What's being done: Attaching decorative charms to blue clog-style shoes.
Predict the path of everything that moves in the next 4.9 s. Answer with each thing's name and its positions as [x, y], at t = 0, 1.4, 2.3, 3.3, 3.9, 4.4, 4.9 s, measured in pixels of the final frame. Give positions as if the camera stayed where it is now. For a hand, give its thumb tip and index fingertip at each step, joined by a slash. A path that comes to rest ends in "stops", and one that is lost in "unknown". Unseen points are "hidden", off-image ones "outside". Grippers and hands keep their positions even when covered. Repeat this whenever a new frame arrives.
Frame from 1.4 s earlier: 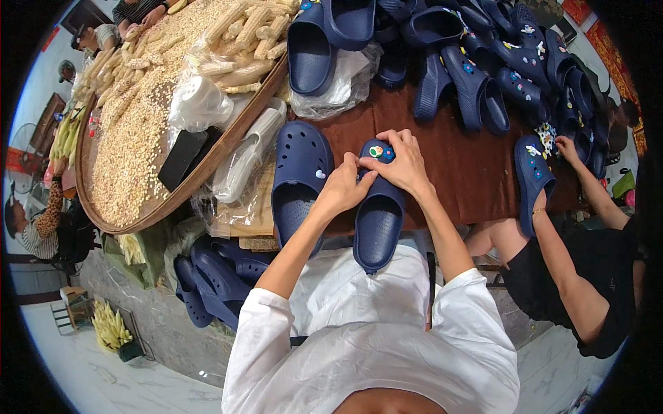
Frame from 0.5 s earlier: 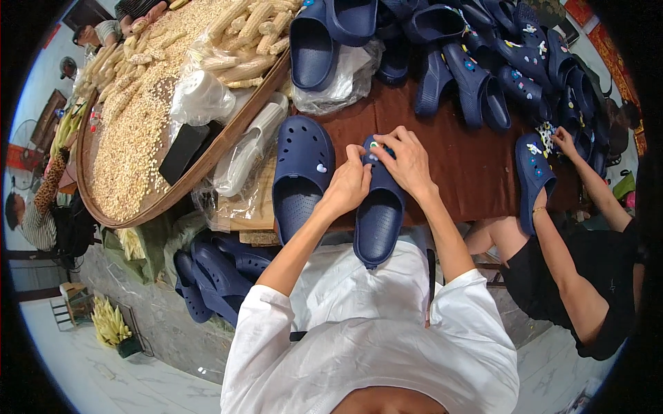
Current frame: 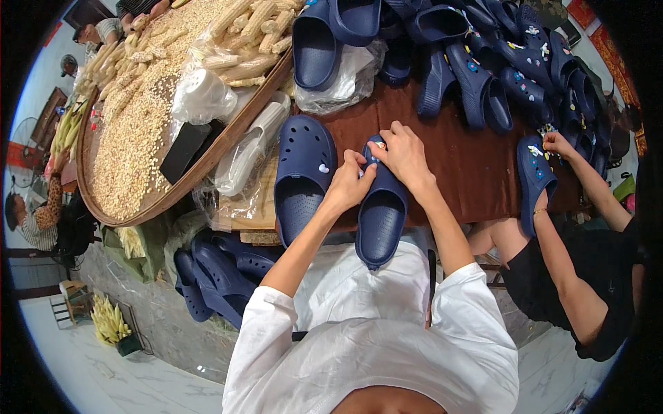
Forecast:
left hand: [375, 168]/[358, 162] [364, 160]/[364, 160] [356, 152]/[354, 144] [397, 192]/[383, 171] [396, 195]/[385, 173] [391, 197]/[383, 174] [393, 201]/[383, 176]
right hand: [372, 146]/[384, 137] [374, 142]/[382, 144] [396, 158]/[404, 147] [385, 158]/[393, 138] [404, 143]/[401, 136] [385, 153]/[384, 145] [386, 154]/[390, 151]

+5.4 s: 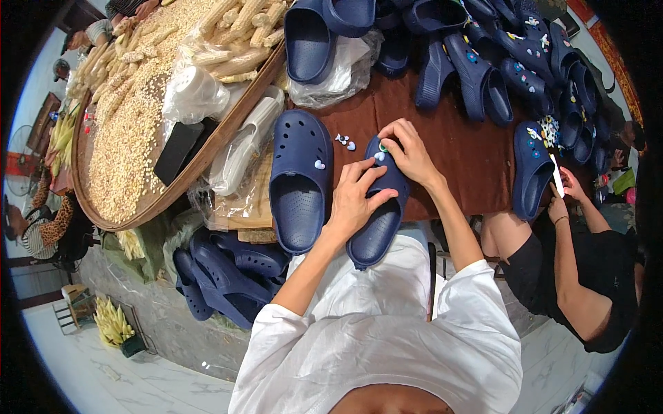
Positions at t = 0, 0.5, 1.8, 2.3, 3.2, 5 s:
left hand: [394, 196]/[382, 170] [383, 193]/[381, 173] [383, 192]/[378, 179] [385, 192]/[379, 179] [323, 227]/[385, 225] [320, 377]/outside
right hand: [385, 143]/[387, 137] [384, 156]/[378, 143] [382, 158]/[378, 148] [378, 163]/[384, 159] [357, 140]/[354, 131] [321, 165]/[322, 156]

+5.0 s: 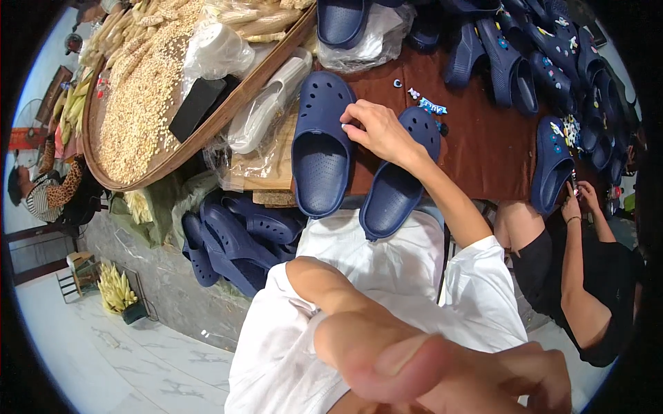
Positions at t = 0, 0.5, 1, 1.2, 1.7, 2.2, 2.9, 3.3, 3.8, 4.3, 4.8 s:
navy blue clog: [400, 178] [400, 178] [400, 178] [400, 178] [400, 178] [400, 178] [400, 178] [400, 178] [380, 191] [374, 169] [241, 254]
left hand: [348, 347]/outside [361, 246]/[400, 237] [345, 135]/[340, 125] [338, 136]/[335, 125] [336, 136]/[334, 125] [334, 134]/[330, 124] [221, 173]/[339, 261] outside outside [226, 397]/outside [296, 245]/[269, 206]
right hand: [347, 128]/[348, 119] [348, 127]/[350, 120] [347, 130]/[350, 118] [345, 133]/[349, 120] [344, 129]/[350, 119] [349, 127]/[348, 117] [420, 111]/[420, 103] [426, 156]/[425, 149] [422, 178]/[429, 162] [436, 176]/[437, 155] [337, 202]/[322, 179]

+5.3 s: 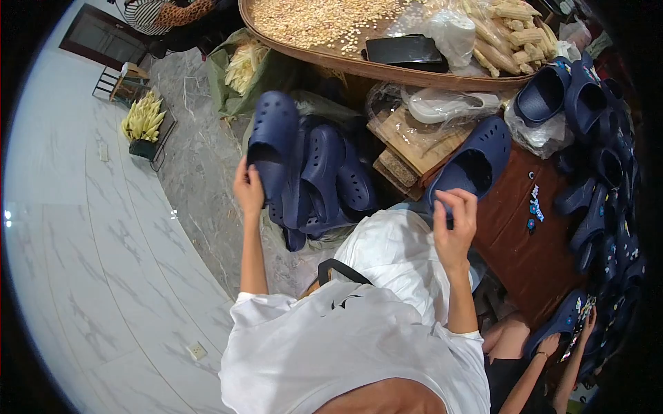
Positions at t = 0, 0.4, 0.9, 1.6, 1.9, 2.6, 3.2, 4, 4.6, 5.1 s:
navy blue clog: [468, 168] [470, 168] [468, 169] [465, 178] [455, 188] [345, 173] [350, 167] [360, 172] stops
navy clog with cartoon charms: [585, 98] [585, 98] [585, 98] [585, 98] [585, 98] [585, 98] [585, 98] [594, 104] [550, 183] [488, 206]
left hand: [253, 168]/[249, 156] [246, 165]/[243, 155] [250, 168]/[246, 154] [448, 200]/[442, 167] [432, 196]/[436, 172] [330, 196]/[324, 180] [339, 184]/[334, 160] [351, 173]/[351, 155] [416, 185]/[426, 171] [458, 186]/[464, 167]
right hand: [437, 205]/[439, 195] [471, 209]/[477, 197] [467, 200]/[488, 193] [466, 213]/[490, 196] [454, 224]/[479, 205] [394, 234]/[407, 207] [455, 212]/[460, 199] [562, 129]/[572, 124] [475, 230]/[484, 227] [420, 264]/[423, 256]

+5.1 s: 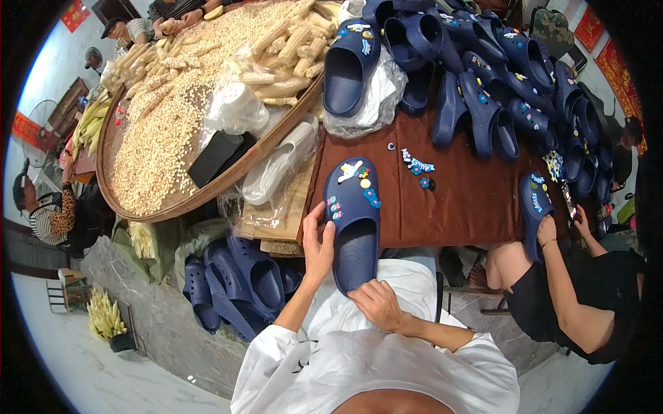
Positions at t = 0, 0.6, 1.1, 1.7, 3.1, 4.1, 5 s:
blue flower charm: [370, 194] [374, 199] [373, 198] [373, 199] [391, 189] hidden [409, 184]
left hand: [330, 223]/[322, 204] [334, 217]/[330, 200] [333, 218]/[329, 201] [331, 218]/[329, 200] [331, 219]/[329, 200] [332, 219]/[329, 202] [355, 213]/[360, 204]
right hand: [355, 301]/[351, 295] [372, 203]/[386, 200] [378, 204]/[383, 202] [393, 190]/[400, 192] [373, 185]/[394, 186] [386, 177]/[390, 180] [362, 180]/[376, 173]

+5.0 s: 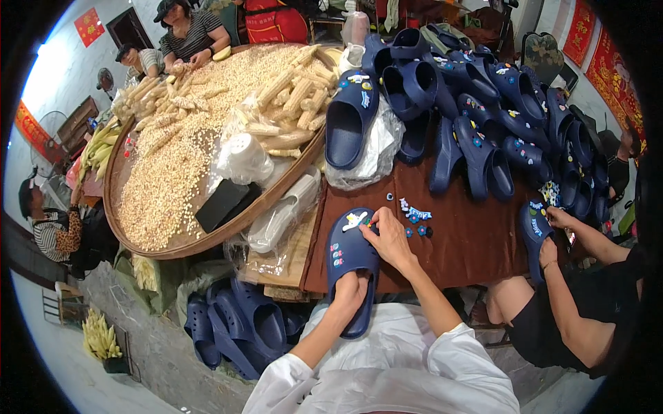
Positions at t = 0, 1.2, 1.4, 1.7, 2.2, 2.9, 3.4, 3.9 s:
left hand: [356, 259]/[361, 250] [347, 241]/[359, 232] [356, 241]/[365, 230] [346, 244]/[358, 233] [344, 241]/[359, 230] [357, 238]/[368, 228] [376, 244]/[378, 238] [368, 247]/[370, 232]
right hand: [362, 228]/[376, 221] [371, 229]/[379, 228] [372, 227]/[380, 229] [365, 240]/[376, 225] [364, 235]/[378, 228] [367, 231]/[379, 227] [369, 236]/[377, 235] [389, 220]/[397, 219]

